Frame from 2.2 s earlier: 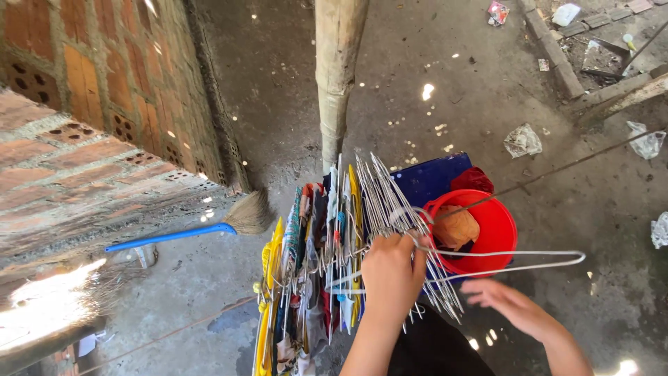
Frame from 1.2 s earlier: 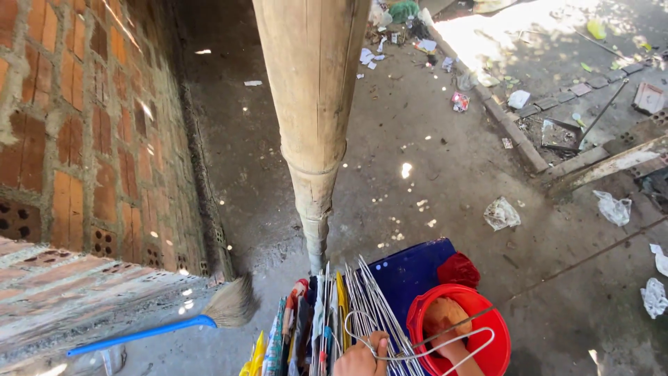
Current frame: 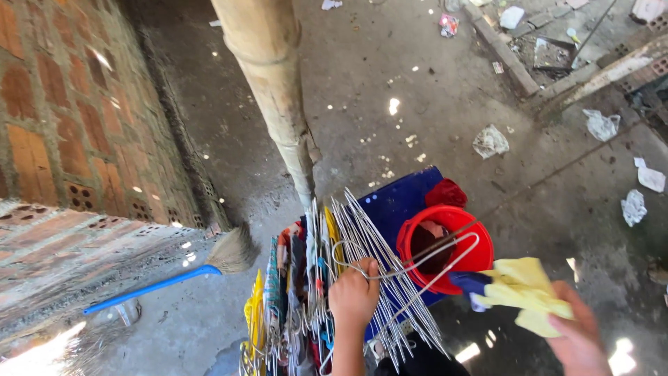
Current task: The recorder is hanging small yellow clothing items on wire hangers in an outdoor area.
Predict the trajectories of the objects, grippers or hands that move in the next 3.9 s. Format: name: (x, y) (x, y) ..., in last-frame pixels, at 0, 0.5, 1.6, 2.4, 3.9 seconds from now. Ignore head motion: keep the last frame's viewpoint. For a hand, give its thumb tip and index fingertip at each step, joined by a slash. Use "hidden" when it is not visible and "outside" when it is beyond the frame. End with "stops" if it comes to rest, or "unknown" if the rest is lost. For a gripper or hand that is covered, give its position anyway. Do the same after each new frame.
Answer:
white wire hanger: (409, 282) (405, 283) (367, 326) outside (414, 283)
small yellow and navy garment: (514, 291) (509, 276) (462, 340) (481, 322) (467, 297)
left hand: (373, 261)/(370, 266) (370, 263)/(367, 265) (422, 316)/(437, 315) (429, 346)/(423, 305) (436, 305)/(422, 316)
right hand: (549, 318)/(549, 299) (552, 294)/(549, 298) (523, 322)/(504, 294) (519, 307)/(496, 280) (474, 287)/(466, 267)

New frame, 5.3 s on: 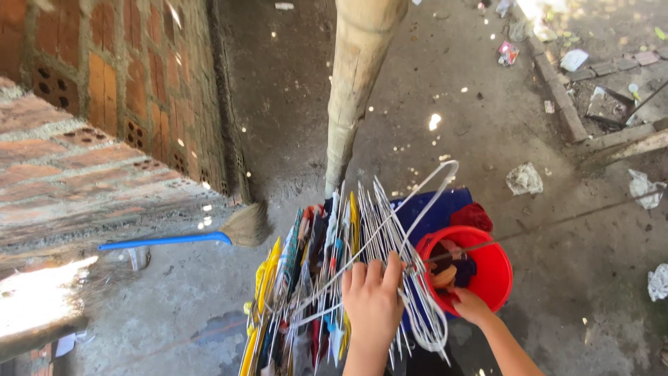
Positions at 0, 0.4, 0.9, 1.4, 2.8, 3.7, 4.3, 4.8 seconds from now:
white wire hanger: (381, 242) (366, 250) (361, 251) (357, 256) (440, 274) (356, 290) (443, 311) (454, 359)
small yellow and navy garment: (451, 273) (451, 273) (452, 286) (525, 300) (495, 283) (384, 352) (423, 338) (464, 280)
left hand: (397, 271)/(390, 258) (396, 251)/(391, 255) (398, 246)/(393, 253) (395, 247)/(389, 254) (473, 345)/(452, 342) (376, 361)/(359, 360) (456, 346)/(443, 349) outside
right hand: (449, 300)/(443, 291) (444, 303)/(442, 294) (455, 305)/(459, 289) (573, 331)/(546, 291) (538, 250)/(532, 237) (437, 345)/(447, 332) (507, 298)/(501, 293) (528, 253)/(541, 256)

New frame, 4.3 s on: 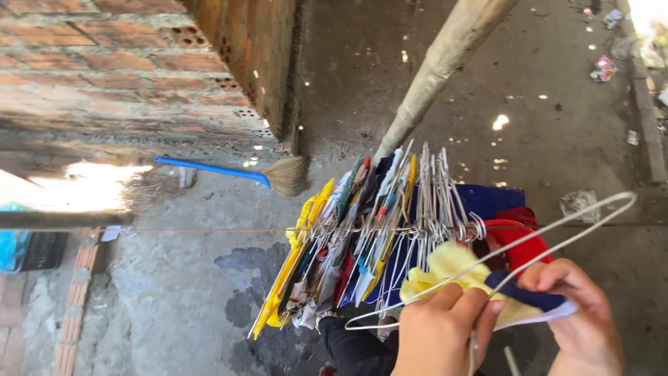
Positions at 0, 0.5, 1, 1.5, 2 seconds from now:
white wire hanger: (491, 275) (486, 324) (482, 328) (458, 325) (474, 315)
small yellow and navy garment: (475, 284) (515, 257) (516, 264) (506, 266) (509, 279)
left hand: (496, 309)/(481, 308) (495, 349)/(468, 359) (490, 345)/(463, 357) (508, 333)/(491, 343) (507, 340)/(486, 342)
right hand: (547, 293)/(542, 286) (583, 257)/(599, 262) (597, 254)/(620, 268) (568, 271)/(587, 278) (569, 273)/(573, 278)

